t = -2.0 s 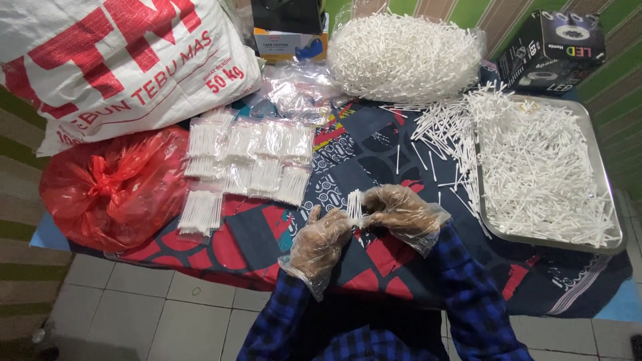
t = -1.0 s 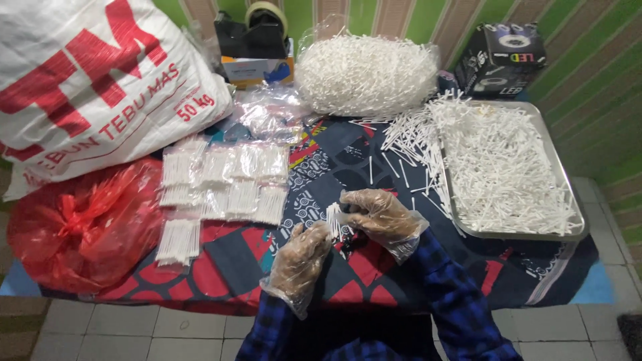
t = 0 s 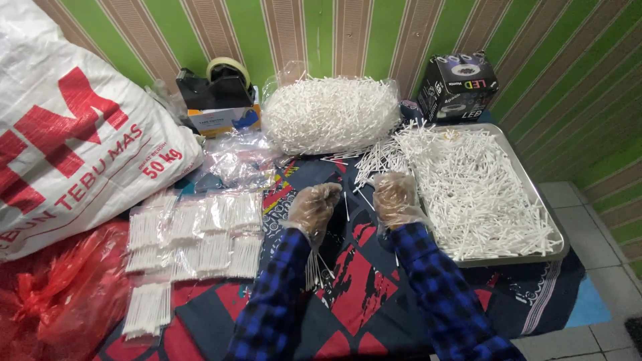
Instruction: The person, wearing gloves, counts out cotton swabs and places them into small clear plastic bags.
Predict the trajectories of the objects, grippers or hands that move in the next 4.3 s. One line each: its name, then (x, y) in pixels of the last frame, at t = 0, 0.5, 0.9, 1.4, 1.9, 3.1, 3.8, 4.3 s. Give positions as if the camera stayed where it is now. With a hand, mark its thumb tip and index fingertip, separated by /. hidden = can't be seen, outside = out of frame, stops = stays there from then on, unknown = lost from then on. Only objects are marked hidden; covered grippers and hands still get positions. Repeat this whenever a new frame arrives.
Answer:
few white cotton swabs: hidden (363, 183) (357, 185) (344, 193) (338, 197) (347, 202) (318, 185) (327, 183)
left hand: (333, 193)/(342, 187) (336, 193)/(337, 181) (344, 196)/(342, 183) (353, 202)/(351, 186) (354, 206)/(354, 184) (356, 214)/(360, 208) (332, 189)/(330, 180) (342, 189)/(341, 180)
right hand: (419, 181)/(387, 171) (361, 180)/(362, 175) (358, 186)/(357, 179) (335, 192)/(336, 188) (335, 192)/(336, 187) (347, 188)/(345, 184) (335, 195)/(336, 192) (337, 203)/(335, 202)

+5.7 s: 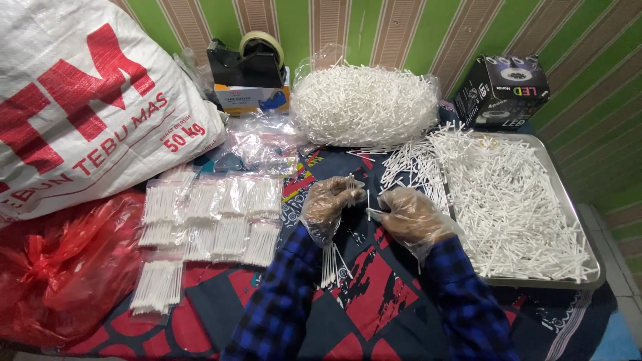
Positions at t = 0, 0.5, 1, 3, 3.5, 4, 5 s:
few white cotton swabs: (355, 187) (359, 184) (356, 182) (353, 194) (343, 227) hidden hidden
left hand: (364, 195)/(366, 186) (363, 188)/(361, 181) (357, 180)/(356, 175) (356, 191)/(354, 189) (324, 216)/(346, 213) (327, 285)/(326, 268) (339, 247)/(344, 236)
right hand: (372, 214)/(375, 205) (371, 194)/(369, 188) (372, 182)/(371, 183) (373, 204)/(350, 199) (351, 252)/(346, 239) (336, 288)/(339, 275) (380, 212)/(390, 204)

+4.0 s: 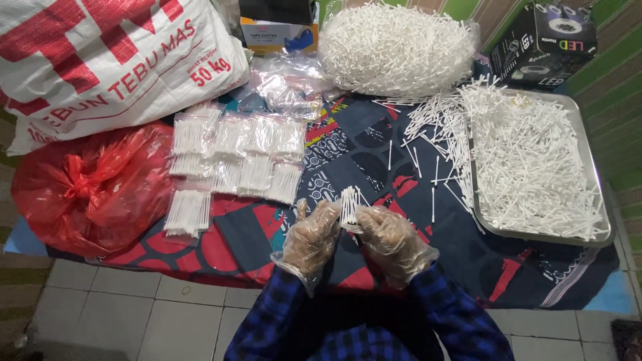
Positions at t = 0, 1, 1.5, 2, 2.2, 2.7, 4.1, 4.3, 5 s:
few white cotton swabs: hidden hidden hidden hidden (427, 130) (417, 121) (382, 123) (378, 126) (369, 127)
left hand: (341, 225)/(342, 208) (357, 190)/(363, 179) (357, 135)/(384, 144) (363, 139)/(398, 134) (360, 146)/(392, 141) (390, 139)/(391, 127) (390, 130)/(390, 125) (386, 126)/(386, 124) (374, 119)/(370, 116)
right hand: (352, 224)/(355, 214) (399, 161)/(410, 154) (431, 147)/(438, 117) (471, 136)/(455, 127) (473, 130)/(456, 133) (412, 132)/(407, 119) (391, 129)/(387, 128) (384, 133)/(382, 129) (377, 138)/(381, 133)

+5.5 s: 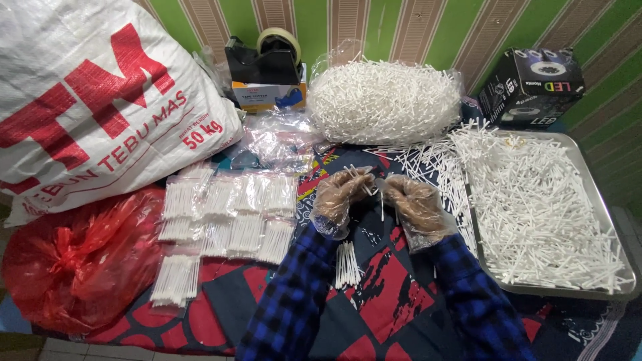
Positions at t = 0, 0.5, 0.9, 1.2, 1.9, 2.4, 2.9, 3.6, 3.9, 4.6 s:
few white cotton swabs: (363, 182) (379, 187) (386, 195) (385, 196) (358, 180) (371, 182) (370, 182) (361, 183) (372, 186) (363, 180)
left hand: (368, 175)/(366, 168) (381, 189)/(385, 184) (394, 201)/(397, 194) (392, 200)/(393, 192) (360, 173)/(359, 168) (383, 183)/(378, 174) (372, 186)/(374, 178) (362, 179)/(361, 173) (373, 185)/(370, 179) (375, 185)/(377, 177)
right hand: (375, 185)/(379, 178) (386, 175)/(392, 171) (383, 182)/(388, 179) (386, 179)/(391, 177) (378, 184)/(382, 182) (367, 198)/(371, 197) (383, 181)/(381, 173) (372, 193)/(382, 195) (375, 188)/(382, 189) (369, 193)/(365, 181)

